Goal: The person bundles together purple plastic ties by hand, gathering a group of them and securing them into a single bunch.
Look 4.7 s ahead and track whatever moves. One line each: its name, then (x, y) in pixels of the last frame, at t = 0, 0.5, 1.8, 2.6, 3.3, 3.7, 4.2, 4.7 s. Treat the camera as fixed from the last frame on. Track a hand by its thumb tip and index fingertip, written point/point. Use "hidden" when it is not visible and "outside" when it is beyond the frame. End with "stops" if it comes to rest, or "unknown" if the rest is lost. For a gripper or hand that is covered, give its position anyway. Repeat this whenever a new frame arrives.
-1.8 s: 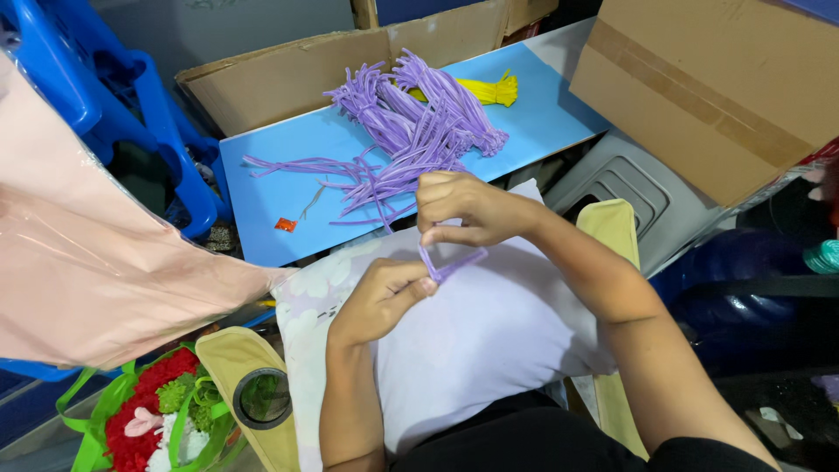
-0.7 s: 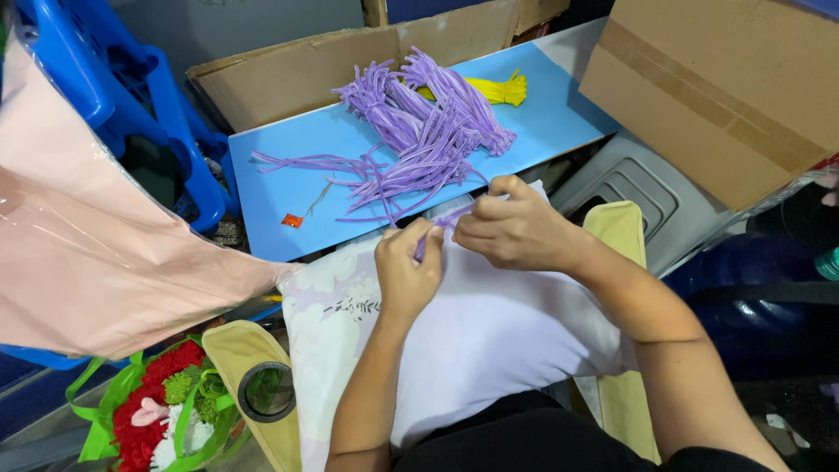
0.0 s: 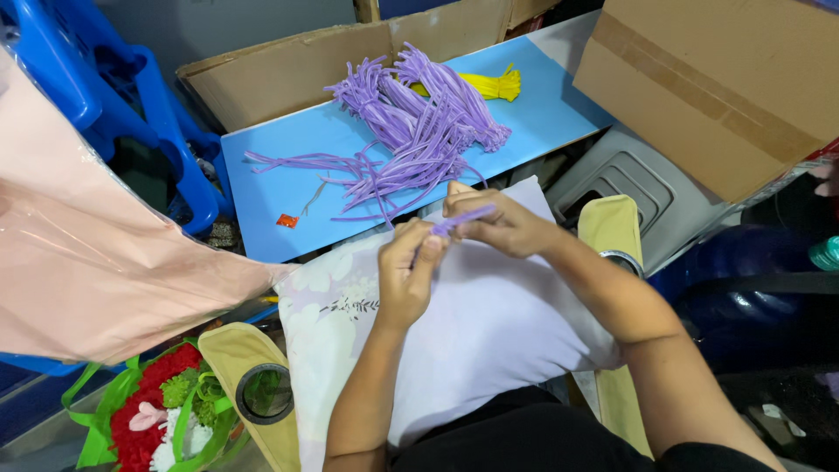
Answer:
small bunch of purple pipe-cleaner ties: (443, 228) (432, 265) (425, 247) (450, 245) (447, 231) (439, 230) (389, 208) (402, 230)
left hand: (435, 233)/(452, 251) (440, 249)/(437, 255) (443, 243)/(449, 248) (435, 251)/(442, 255) (427, 235)/(434, 230) (418, 236)/(426, 233) (404, 207)/(403, 193) (413, 222)/(415, 188)
right hand: (451, 228)/(451, 242) (451, 228)/(457, 236) (442, 228)/(442, 231) (453, 245)/(458, 241) (453, 237)/(456, 229) (445, 236)/(442, 228) (421, 224)/(416, 226) (407, 247)/(418, 263)

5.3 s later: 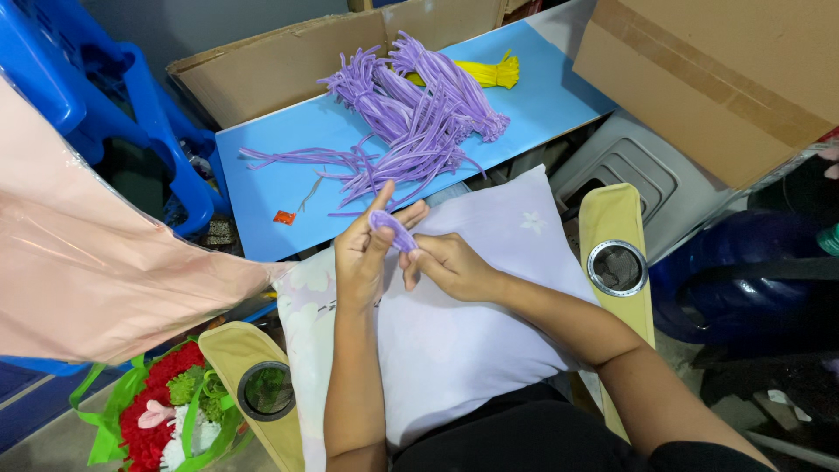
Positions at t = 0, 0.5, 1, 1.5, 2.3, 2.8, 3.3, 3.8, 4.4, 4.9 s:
small bunch of purple pipe-cleaner ties: (392, 229) (400, 228) (416, 219) (421, 222) (417, 233) (410, 234) (411, 235) (417, 241) (423, 223) (435, 240)
left hand: (389, 227)/(393, 184) (411, 228)/(427, 226) (419, 217)/(445, 225) (419, 230)/(411, 240) (415, 237)/(413, 239) (412, 237)/(413, 237) (414, 241)/(413, 247) (419, 249)/(418, 255) (415, 230)/(413, 228) (419, 245)/(422, 247)
right hand: (410, 252)/(408, 273) (412, 246)/(408, 271) (421, 232)/(423, 234) (424, 231)/(424, 230) (426, 236)/(430, 238) (421, 244)/(423, 245) (420, 247)/(425, 244) (424, 243)/(436, 252) (427, 233)/(440, 239) (423, 243)/(444, 251)

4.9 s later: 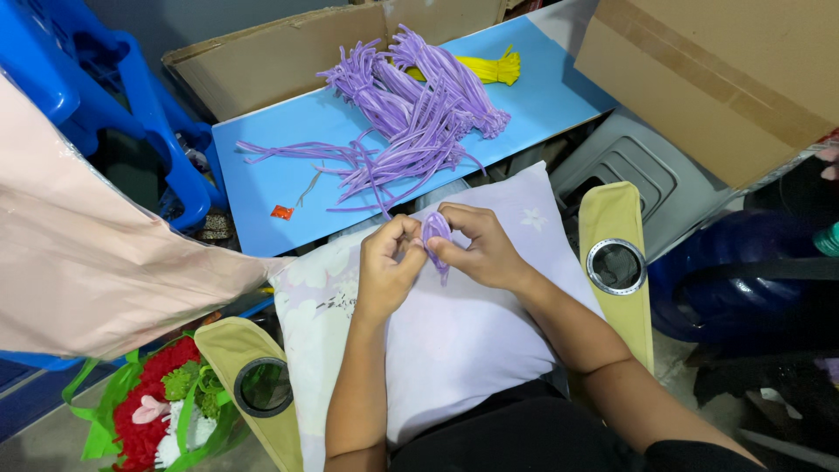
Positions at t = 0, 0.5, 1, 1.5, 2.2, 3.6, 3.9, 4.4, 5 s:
small bunch of purple pipe-cleaner ties: (437, 236) (441, 238) (438, 228) (439, 235) (444, 235) (407, 242) (392, 236) (415, 281) (406, 290)
left hand: (420, 241)/(423, 243) (423, 247)/(427, 251) (427, 240)/(424, 243) (425, 243)/(427, 250) (430, 240)/(425, 252) (396, 221)/(444, 212) (371, 219)/(414, 223) (428, 280)/(420, 300) (422, 292)/(415, 307)
right hand: (425, 239)/(445, 247) (427, 241)/(439, 250) (430, 229)/(434, 236) (430, 235)/(434, 248) (435, 239)/(440, 249) (411, 264)/(410, 273) (425, 256)/(412, 256) (423, 278)/(419, 262) (422, 293)/(428, 284)

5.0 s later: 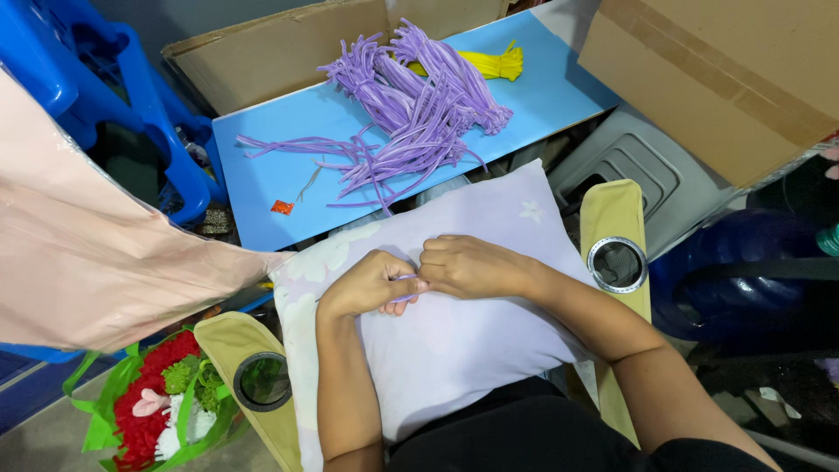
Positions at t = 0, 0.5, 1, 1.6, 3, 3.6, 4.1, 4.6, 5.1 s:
small bunch of purple pipe-cleaner ties: (405, 286) (401, 280) (409, 242) (415, 247) (420, 220) (425, 224) (420, 236) stops
left hand: (421, 288)/(413, 303) (413, 293)/(407, 302) (421, 246)/(417, 258) (433, 252)/(424, 276) (428, 237)/(440, 259) (441, 243)/(445, 270) (430, 249)/(434, 272) (432, 248)/(437, 261) (432, 249)/(433, 257)
right hand: (421, 289)/(427, 279) (421, 288)/(413, 285) (425, 239)/(421, 232) (428, 237)/(426, 245) (410, 198)/(408, 205) (417, 228)/(418, 187) (412, 238)/(394, 222) (409, 243)/(396, 223) (408, 244)/(392, 215)

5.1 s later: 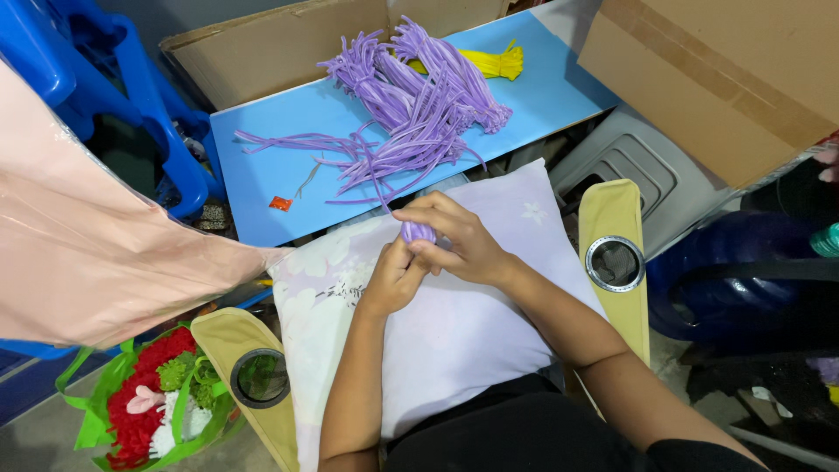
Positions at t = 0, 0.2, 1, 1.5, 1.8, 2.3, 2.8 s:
small bunch of purple pipe-cleaner ties: (418, 233) (418, 234) (416, 222) stops
left hand: (434, 248)/(434, 256) (434, 247)/(432, 257) (410, 233)/(409, 239) stops
right hand: (410, 242)/(395, 214) (411, 243)/(396, 215) (415, 235)/(420, 234) (412, 235)/(424, 233) (413, 236)/(425, 237) (413, 230)/(416, 229) (417, 230)/(419, 230)

